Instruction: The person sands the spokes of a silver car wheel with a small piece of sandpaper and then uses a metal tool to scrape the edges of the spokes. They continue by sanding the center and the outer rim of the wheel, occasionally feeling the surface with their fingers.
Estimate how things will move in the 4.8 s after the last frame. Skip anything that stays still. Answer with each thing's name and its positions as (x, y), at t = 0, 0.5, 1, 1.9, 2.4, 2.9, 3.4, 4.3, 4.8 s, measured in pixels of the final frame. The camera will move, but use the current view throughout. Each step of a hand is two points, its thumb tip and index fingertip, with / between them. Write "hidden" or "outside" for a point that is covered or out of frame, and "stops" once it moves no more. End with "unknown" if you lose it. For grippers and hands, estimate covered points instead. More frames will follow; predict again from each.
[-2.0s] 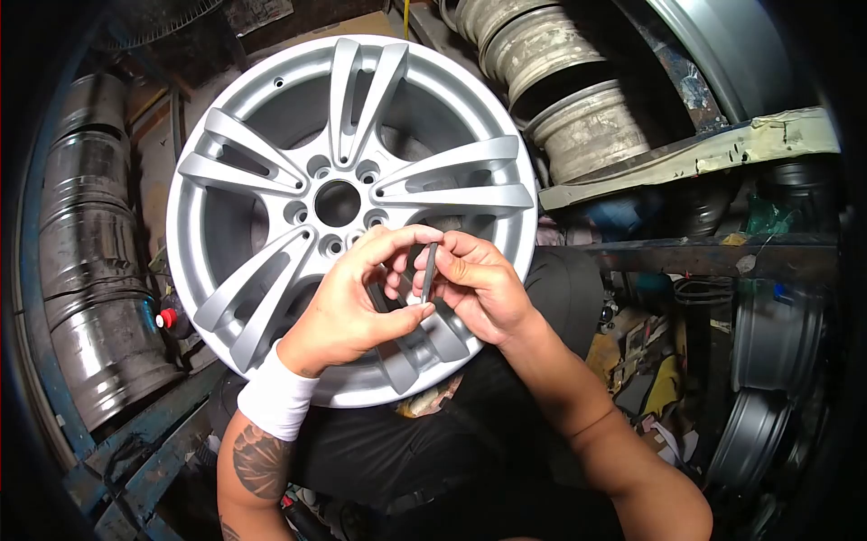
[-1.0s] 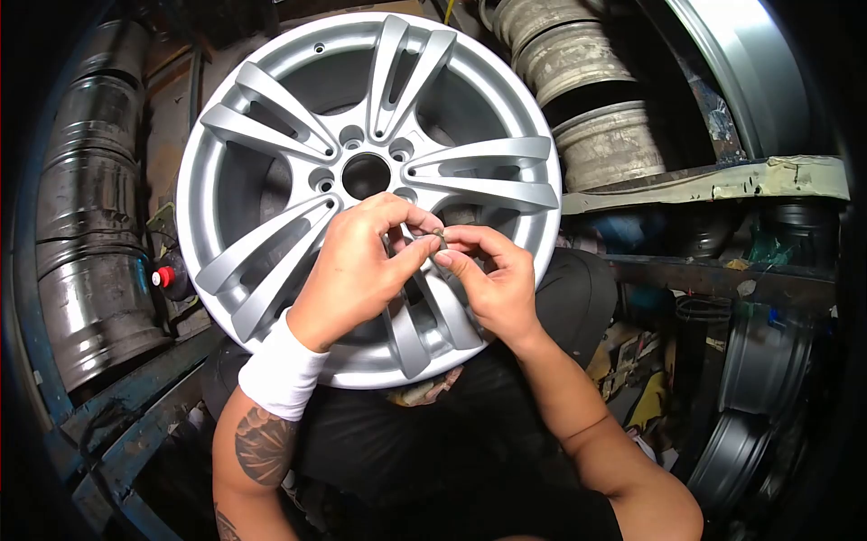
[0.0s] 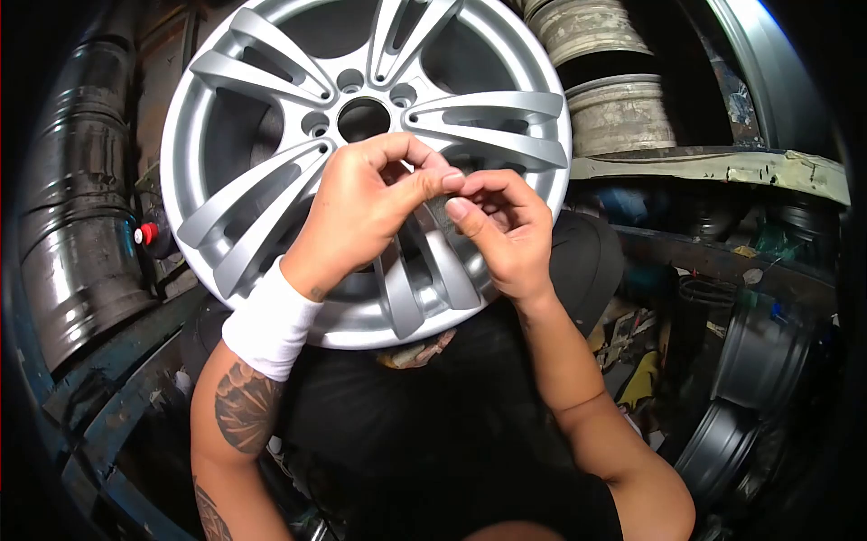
small folded piece of sandpaper: (455, 191) (487, 226) (439, 307) (434, 314) (436, 311) (422, 306) (438, 306) (432, 311) (428, 312)
left hand: (450, 173)/(441, 177) (475, 204)/(460, 201) (416, 207)/(412, 152) (306, 107)/(315, 104) (307, 105)/(312, 104) (311, 110)/(318, 108) (303, 105)/(312, 95) (301, 109)/(306, 101) (298, 103)/(300, 97)
right hand: (453, 200)/(457, 178) (497, 230)/(483, 210) (469, 326)/(446, 306) (464, 320)/(453, 312) (464, 325)/(445, 316) (448, 321)/(444, 314) (470, 327)/(456, 314) (459, 325)/(441, 313) (442, 323)/(436, 313)

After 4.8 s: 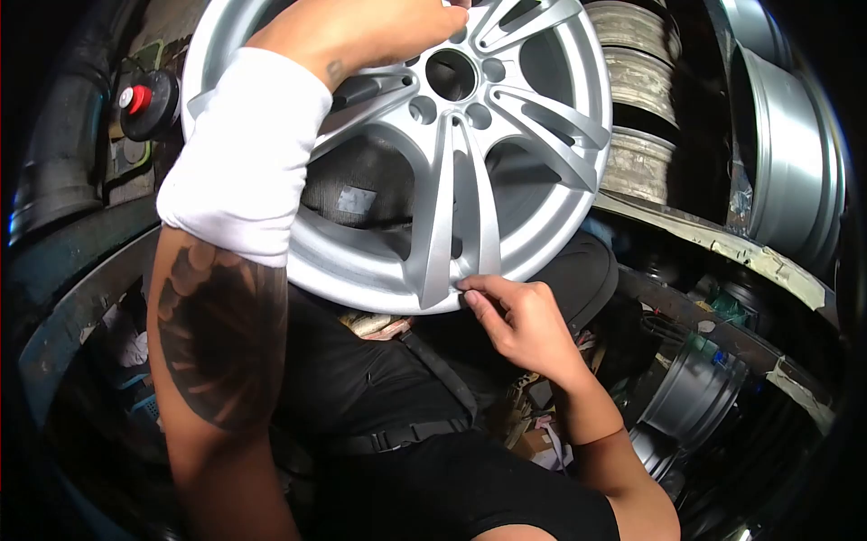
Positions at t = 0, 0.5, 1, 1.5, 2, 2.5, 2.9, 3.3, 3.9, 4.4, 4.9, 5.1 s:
small folded piece of sandpaper: (461, 287) (457, 284) (468, 292) (515, 246) (522, 232) (479, 282) (461, 289) (461, 288) (461, 289) (458, 286) (462, 296) (460, 285)
left hand: (464, 24)/(451, 19) (469, 11)/(453, 8) (470, 19)/(456, 12) (468, 214)/(471, 204) (520, 232)/(500, 225) (470, 168)/(456, 148) (466, 141)/(452, 129) (464, 137)/(454, 127) (434, 67)/(429, 51) (429, 69)/(423, 52) (432, 76)/(424, 61) (435, 74)/(425, 60)
right hand: (475, 301)/(467, 290) (473, 300)/(464, 292) (480, 302)/(479, 299) (528, 257)/(522, 231) (521, 255)/(524, 233) (490, 301)/(488, 286) (469, 310)/(468, 300) (468, 311)/(467, 298) (471, 311)/(468, 302) (469, 309)/(462, 297) (488, 317)/(476, 298) (487, 310)/(472, 285)

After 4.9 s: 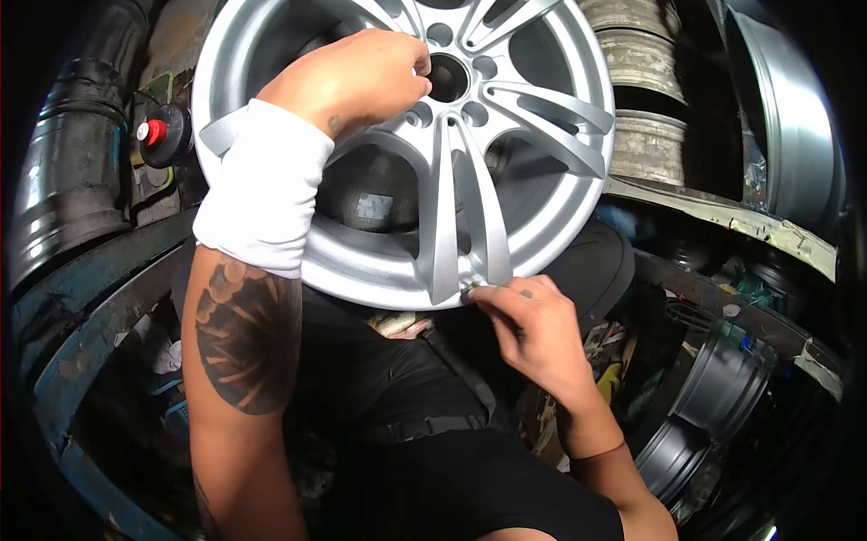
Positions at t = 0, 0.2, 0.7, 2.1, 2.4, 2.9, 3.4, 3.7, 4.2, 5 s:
small folded piece of sandpaper: (469, 289) (467, 279) (470, 288) (465, 283) (467, 282) (469, 281) (481, 276) (473, 276) (466, 276) (481, 271)
left hand: (418, 82)/(412, 68) (421, 80)/(412, 67) (417, 82)/(410, 67) (421, 86)/(414, 71) (417, 87)/(410, 73) (423, 88)/(415, 73) (418, 88)/(408, 72) (423, 88)/(414, 72) (421, 87)/(411, 86) (413, 88)/(405, 77)
right hand: (496, 309)/(481, 291) (496, 302)/(479, 278) (471, 309)/(472, 297) (476, 300)/(476, 289) (474, 298)/(474, 291) (477, 297)/(476, 293) (487, 299)/(483, 291) (480, 291)/(476, 280) (474, 291)/(473, 285) (490, 291)/(486, 280)

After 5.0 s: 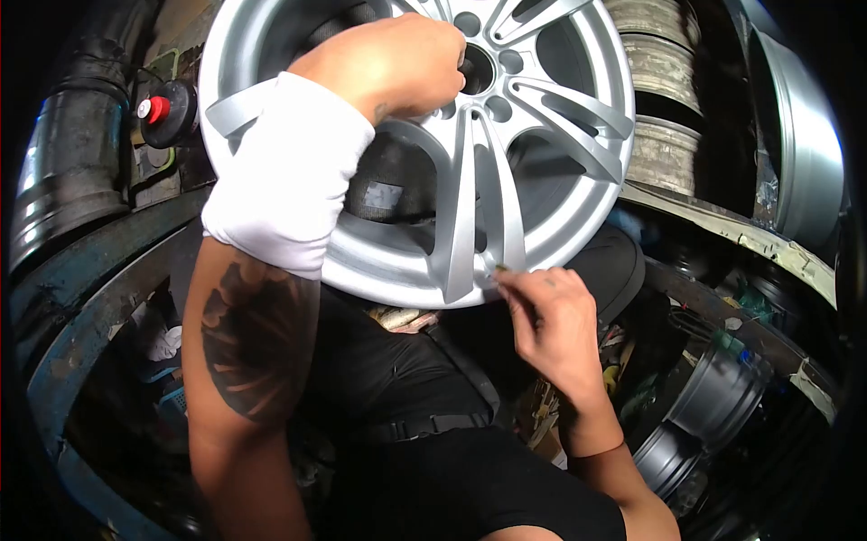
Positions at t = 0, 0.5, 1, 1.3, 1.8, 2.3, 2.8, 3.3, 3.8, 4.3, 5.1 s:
small folded piece of sandpaper: (499, 272) (494, 271) (495, 273) (490, 274) (498, 263) (481, 274) (503, 270) (487, 274) stops
left hand: (440, 77)/(430, 65) (459, 82)/(453, 62) (465, 81)/(460, 60) (446, 84)/(439, 74) (460, 79)/(452, 62) (458, 77)/(452, 59) (447, 74)/(439, 63) (443, 50)/(443, 32) (450, 53)/(452, 35) (439, 67)/(443, 38) (438, 63)/(442, 34)
right hand: (507, 293)/(504, 281) (502, 292)/(497, 279) (511, 296)/(500, 282) (502, 296)/(491, 284) (526, 296)/(504, 273) (504, 298)/(489, 283) (527, 294)/(508, 277) (501, 293)/(494, 280) (505, 300)/(495, 288) stops

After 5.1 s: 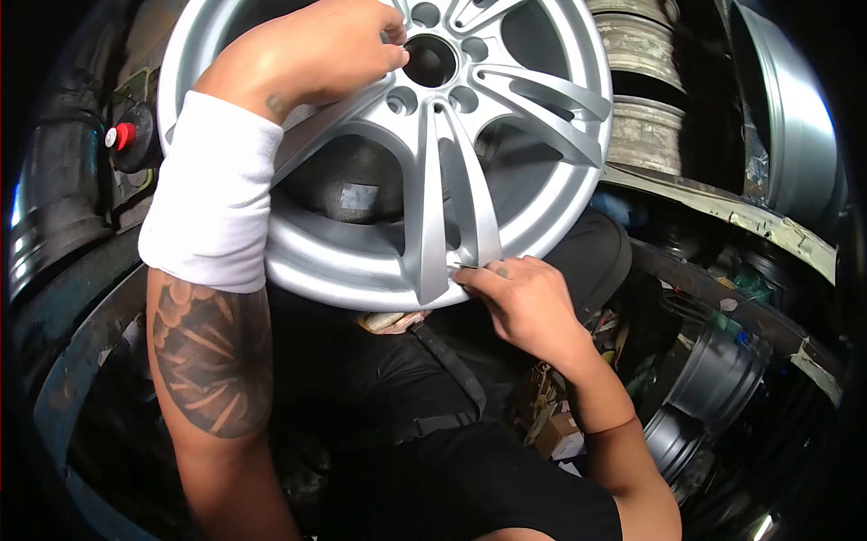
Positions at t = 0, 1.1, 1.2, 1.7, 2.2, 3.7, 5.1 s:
small folded piece of sandpaper: (458, 269) (558, 82) (534, 117) (548, 147) (535, 136) (542, 124) (534, 106)
left hand: (386, 58)/(391, 28) (449, 292)/(443, 274) (456, 311)/(447, 279) (498, 161)/(482, 193) (533, 135)/(527, 109) (536, 77)/(532, 75) (536, 86)/(526, 49)
right hand: (487, 298)/(474, 281) (537, 80)/(541, 46) (510, 110)/(508, 87) (566, 167)/(541, 78) (529, 158)/(548, 68) (569, 95)/(545, 84) (552, 100)/(540, 86)

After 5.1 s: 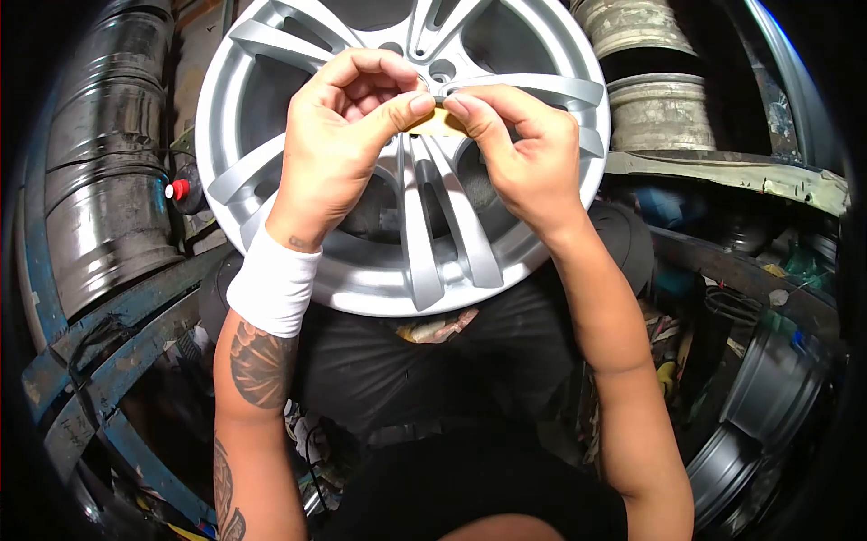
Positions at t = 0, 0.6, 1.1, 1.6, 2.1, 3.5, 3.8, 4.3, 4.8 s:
small folded piece of sandpaper: (436, 118) (415, 108) (425, 112) (439, 105) (472, 124) (455, 283) (448, 283) (446, 288) (445, 293)
left hand: (424, 101)/(411, 71) (415, 104)/(414, 62) (426, 116)/(421, 49) (438, 121)/(428, 35) (457, 118)/(435, 47) (419, 112)/(414, 77) (407, 98)/(405, 73) (403, 99)/(402, 77) (385, 94)/(384, 78)
right hand: (449, 106)/(445, 97) (434, 134)/(437, 110) (435, 135)/(437, 98) (453, 127)/(448, 113) (486, 120)/(456, 116) (470, 295)/(459, 281) (464, 302)/(453, 289) stops

